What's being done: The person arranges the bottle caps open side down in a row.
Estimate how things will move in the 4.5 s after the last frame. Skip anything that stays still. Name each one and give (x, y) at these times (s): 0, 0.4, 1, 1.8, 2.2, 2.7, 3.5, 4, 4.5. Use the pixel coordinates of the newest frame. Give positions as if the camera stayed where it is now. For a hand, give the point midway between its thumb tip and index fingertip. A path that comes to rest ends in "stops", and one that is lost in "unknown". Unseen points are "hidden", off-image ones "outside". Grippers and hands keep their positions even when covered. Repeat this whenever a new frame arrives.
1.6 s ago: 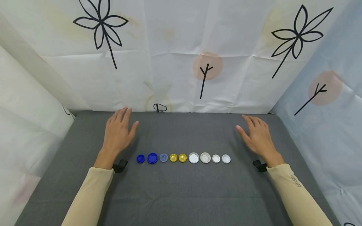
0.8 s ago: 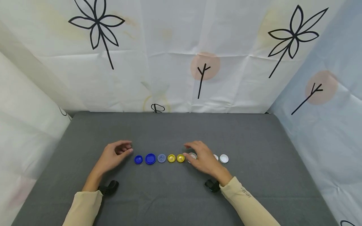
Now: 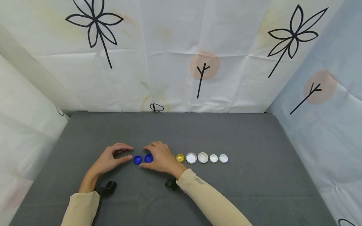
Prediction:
small blue bottle cap: (137, 160) (137, 160) (137, 158) (162, 148) (180, 145) (187, 145) (187, 143) stops
left hand: (131, 154) (134, 160) (134, 159) (159, 149) (177, 148) (184, 146) (182, 143) stops
right hand: (140, 158) (139, 160) (138, 159) (162, 150) (180, 148) (187, 147) (189, 144) stops

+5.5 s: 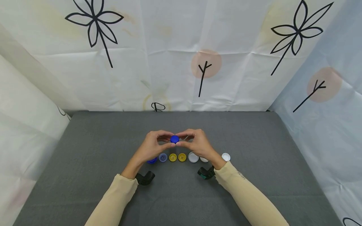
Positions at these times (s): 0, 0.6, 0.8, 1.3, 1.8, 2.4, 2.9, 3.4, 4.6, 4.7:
small blue bottle cap: (175, 139) (167, 138) (156, 136) (140, 142) stops
large blue bottle cap: (152, 161) (152, 161) (152, 161) (152, 161) (152, 161) (152, 161) (153, 155) (166, 148) (188, 145) (189, 145)
left hand: (174, 141) (167, 140) (155, 138) (138, 143) (139, 146) (146, 160) (148, 157) (160, 151) (183, 146) (183, 146)
right hand: (175, 141) (178, 143) (179, 145) (177, 149) (159, 155) (150, 160) (150, 158) (164, 151) (188, 147) (189, 147)

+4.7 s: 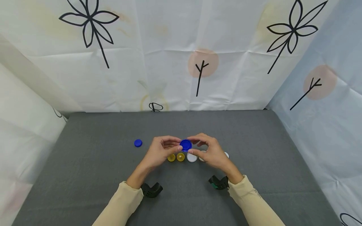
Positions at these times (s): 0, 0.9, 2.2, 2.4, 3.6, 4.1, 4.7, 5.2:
large blue bottle cap: (186, 145) (187, 142) (185, 144) (185, 145) (148, 139) stops
left hand: (181, 146) (181, 143) (183, 147) (183, 147) (145, 141) (145, 143) (149, 143) (156, 151)
right hand: (187, 146) (189, 144) (187, 146) (186, 146) (178, 156) (168, 156) (161, 158) (159, 159)

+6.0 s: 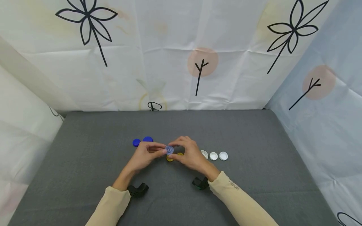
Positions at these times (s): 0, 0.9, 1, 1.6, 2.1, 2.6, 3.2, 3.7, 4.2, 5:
translucent light blue bottle cap: (170, 150) (174, 145) (174, 145) (170, 143) (160, 140) stops
yellow bottle cap: (169, 159) (169, 159) (169, 159) (169, 159) (169, 159) (169, 159) (169, 159) (171, 156) (173, 152) (178, 147)
left hand: (165, 151) (172, 146) (173, 147) (168, 145) (159, 140) (157, 141) (167, 155) (169, 159) (171, 154) (174, 149)
right hand: (167, 152) (175, 147) (176, 147) (176, 149) (174, 153) (171, 157) (170, 159) (170, 159) (171, 154) (178, 149)

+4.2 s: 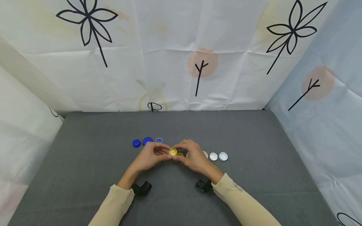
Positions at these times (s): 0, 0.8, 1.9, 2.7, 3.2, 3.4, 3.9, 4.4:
yellow bottle cap: (173, 152) (177, 147) (169, 140) stops
left hand: (170, 155) (174, 150) (169, 143) (167, 142) (168, 143) (172, 148) (177, 159) (178, 154)
right hand: (171, 155) (178, 149) (178, 151) (178, 157) (178, 158) (178, 158) (179, 159) (179, 155)

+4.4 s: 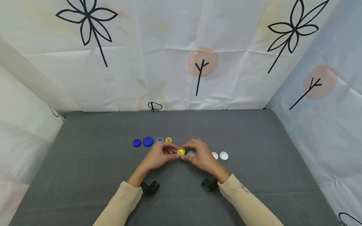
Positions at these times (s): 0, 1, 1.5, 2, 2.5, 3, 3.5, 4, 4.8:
yellow bottle cap: (181, 151) (182, 147) (182, 145) (182, 145) (181, 146) (178, 139) stops
left hand: (178, 154) (179, 148) (179, 146) (179, 146) (180, 148) (178, 141) (177, 141) (177, 140) (187, 157)
right hand: (179, 155) (183, 147) (183, 146) (183, 147) (182, 148) (184, 151) (186, 156) (189, 157) (191, 159)

